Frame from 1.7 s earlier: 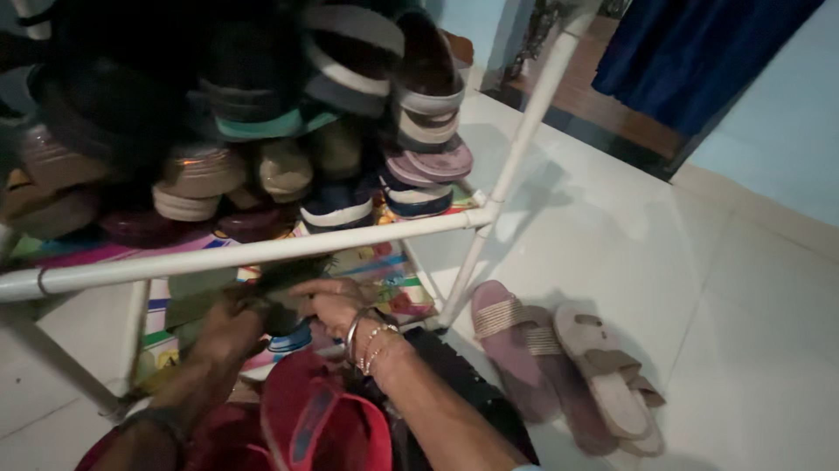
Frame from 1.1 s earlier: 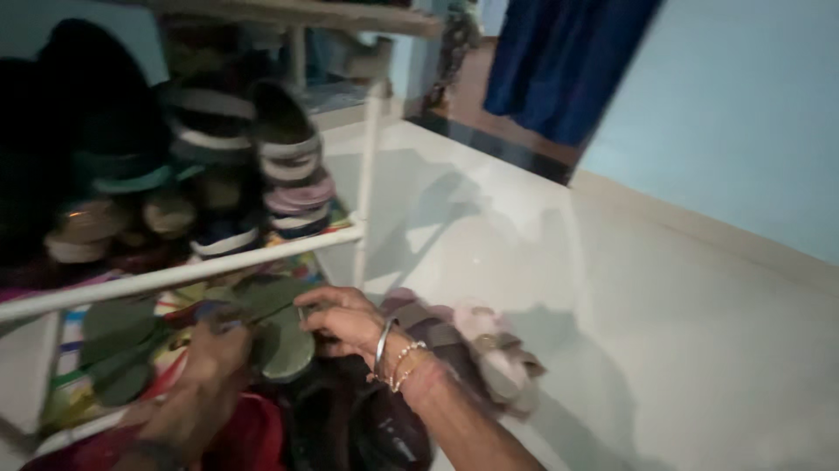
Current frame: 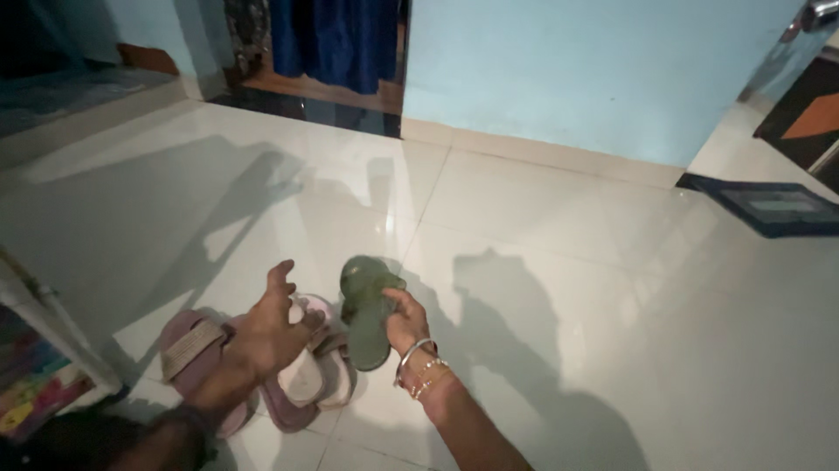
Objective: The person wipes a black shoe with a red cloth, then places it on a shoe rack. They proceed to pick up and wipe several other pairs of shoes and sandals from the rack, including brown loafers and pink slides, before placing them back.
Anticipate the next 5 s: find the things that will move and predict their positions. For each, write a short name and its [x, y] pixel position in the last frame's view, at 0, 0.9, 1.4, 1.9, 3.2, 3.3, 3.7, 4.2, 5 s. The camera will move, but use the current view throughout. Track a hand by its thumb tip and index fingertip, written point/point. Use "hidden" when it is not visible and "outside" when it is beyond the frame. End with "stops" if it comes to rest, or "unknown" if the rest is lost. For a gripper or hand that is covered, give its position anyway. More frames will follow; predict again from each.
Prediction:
green flip-flop: [367, 311] [405, 333] stops
green flip-flop: outside outside outside outside outside outside outside outside [253, 336]
left hand: [320, 315]/[285, 261] [329, 314]/[285, 249] outside outside outside outside outside outside [200, 336]/[165, 313]
right hand: [393, 320]/[380, 287] [358, 326]/[371, 288] [96, 342]/[112, 274] outside outside outside outside outside [271, 353]/[285, 298]

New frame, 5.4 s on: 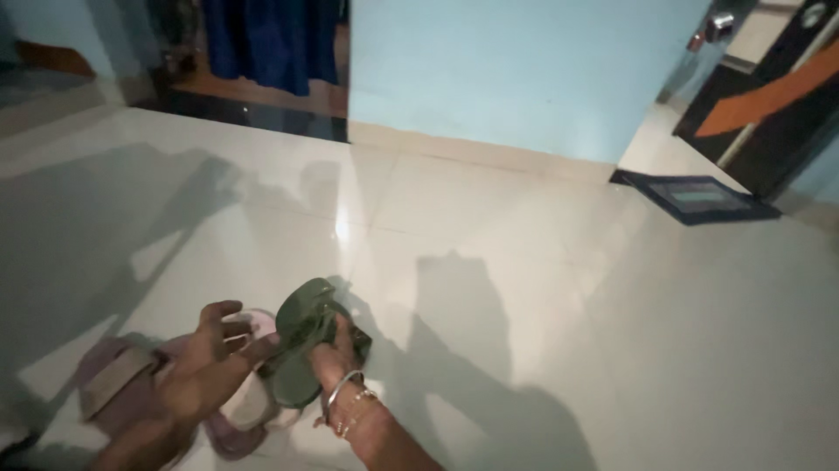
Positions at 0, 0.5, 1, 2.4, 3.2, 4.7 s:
green flip-flop: [305, 340] [319, 354] [333, 337] stops
left hand: [275, 333]/[235, 307] [239, 344]/[198, 326] [38, 332]/outside unknown
right hand: [305, 344]/[326, 307] [314, 362]/[336, 337] [194, 333]/[218, 274] unknown

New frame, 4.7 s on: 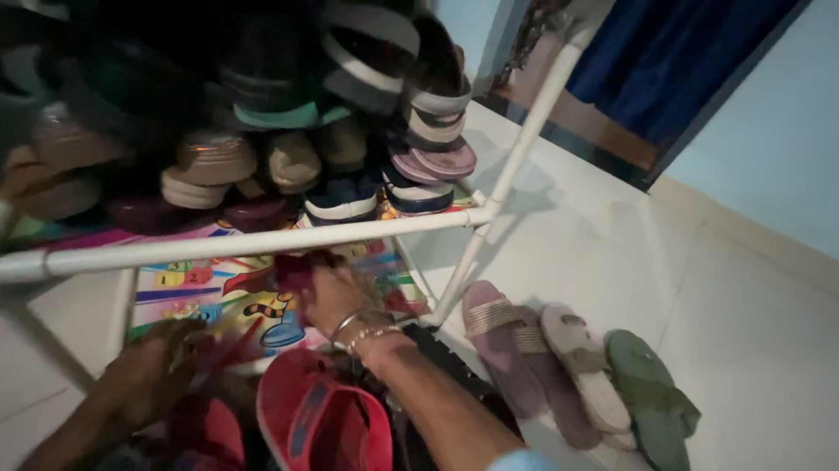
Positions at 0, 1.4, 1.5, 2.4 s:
dark red cloth: [299, 272] [370, 266] [311, 278] [232, 344]
left hand: [195, 364]/[195, 323] [192, 307]/[172, 282] [194, 306]/[174, 281] [201, 295]/[193, 281]
right hand: [298, 306]/[317, 285] [335, 271]/[339, 258] [298, 280]/[299, 264] [263, 342]/[246, 336]

